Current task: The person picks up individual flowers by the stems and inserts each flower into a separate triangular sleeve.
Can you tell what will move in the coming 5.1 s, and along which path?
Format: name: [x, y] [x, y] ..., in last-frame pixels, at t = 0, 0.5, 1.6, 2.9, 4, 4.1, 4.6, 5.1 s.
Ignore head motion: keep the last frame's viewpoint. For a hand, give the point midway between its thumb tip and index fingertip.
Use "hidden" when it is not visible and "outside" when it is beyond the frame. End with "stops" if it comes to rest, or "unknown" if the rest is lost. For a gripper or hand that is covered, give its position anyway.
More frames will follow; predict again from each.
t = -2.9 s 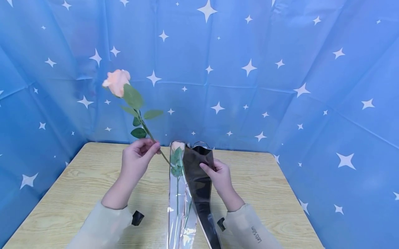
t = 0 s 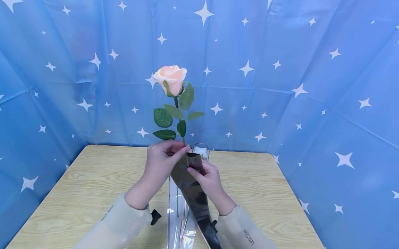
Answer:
peach artificial rose: [177, 109] [181, 112] [183, 122] [185, 124] [171, 128] [170, 127] [170, 131] [176, 136]
left hand: [193, 148] [192, 145] [190, 148] [190, 151] [178, 127] [176, 126] [174, 124] [180, 130]

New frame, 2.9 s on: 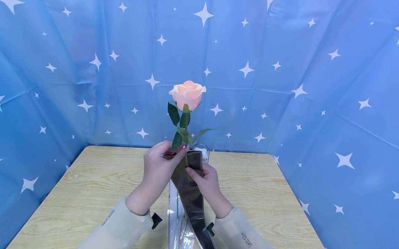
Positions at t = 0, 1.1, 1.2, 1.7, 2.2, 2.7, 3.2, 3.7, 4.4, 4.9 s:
peach artificial rose: [185, 124] [171, 128] [170, 128] [170, 131] [176, 137] [178, 142] [184, 149] [184, 150] [186, 151] [188, 153]
left hand: [190, 151] [178, 128] [176, 127] [174, 125] [180, 131] [183, 135] [189, 140] [190, 140] [191, 142] [194, 144]
right hand: [192, 168] [194, 165] [195, 165] [195, 165] [194, 166] [194, 166] [195, 167] [195, 166] [199, 167] [199, 163]

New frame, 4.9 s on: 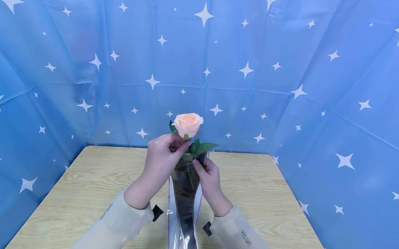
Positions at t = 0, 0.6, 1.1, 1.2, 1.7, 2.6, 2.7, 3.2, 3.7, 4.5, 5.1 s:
black triangular flower sleeve: [186, 192] [187, 191] [188, 191] [188, 191] [190, 190] [192, 187] [191, 186] [192, 185] [188, 187] stops
left hand: [194, 144] [191, 141] [194, 143] [193, 143] [194, 144] [194, 144] [194, 145] [195, 146] [190, 141] [187, 132] [194, 128]
right hand: [199, 163] [198, 162] [204, 159] [205, 158] [209, 155] [211, 149] [210, 148] [208, 147] [209, 147] [211, 147] [211, 149]

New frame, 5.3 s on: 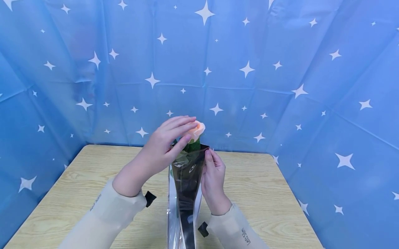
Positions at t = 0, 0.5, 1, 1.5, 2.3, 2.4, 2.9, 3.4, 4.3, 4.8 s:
peach artificial rose: [190, 154] [187, 157] [187, 163] [189, 170] [190, 170] [190, 170] [190, 170] [190, 170] [193, 168] [192, 165]
black triangular flower sleeve: [187, 189] [188, 188] [184, 190] [187, 188] [190, 185] [190, 185] [190, 184] [190, 183] [191, 180] [192, 179]
left hand: [199, 132] [194, 138] [201, 142] [204, 150] [204, 154] [204, 155] [204, 154] [203, 151] [190, 167] [185, 163]
right hand: [211, 149] [212, 150] [210, 151] [213, 149] [217, 145] [217, 145] [217, 144] [217, 143] [223, 140] [215, 141]

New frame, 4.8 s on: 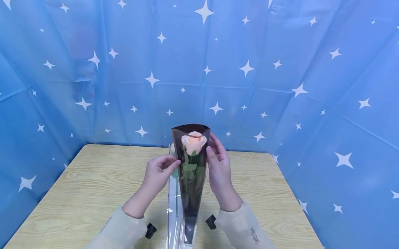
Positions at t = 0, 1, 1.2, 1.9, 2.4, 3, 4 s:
peach artificial rose: [191, 165] [187, 158] [189, 158] [198, 151] [187, 152] [167, 159] [158, 170]
black triangular flower sleeve: [191, 178] [185, 171] [188, 166] [194, 165] [186, 170] [170, 180] [164, 191]
left hand: [185, 162] [178, 150] [179, 152] [186, 191] [181, 195] [170, 199] [168, 203]
right hand: [214, 140] [204, 161] [207, 158] [216, 149] [202, 148] [182, 156] [172, 171]

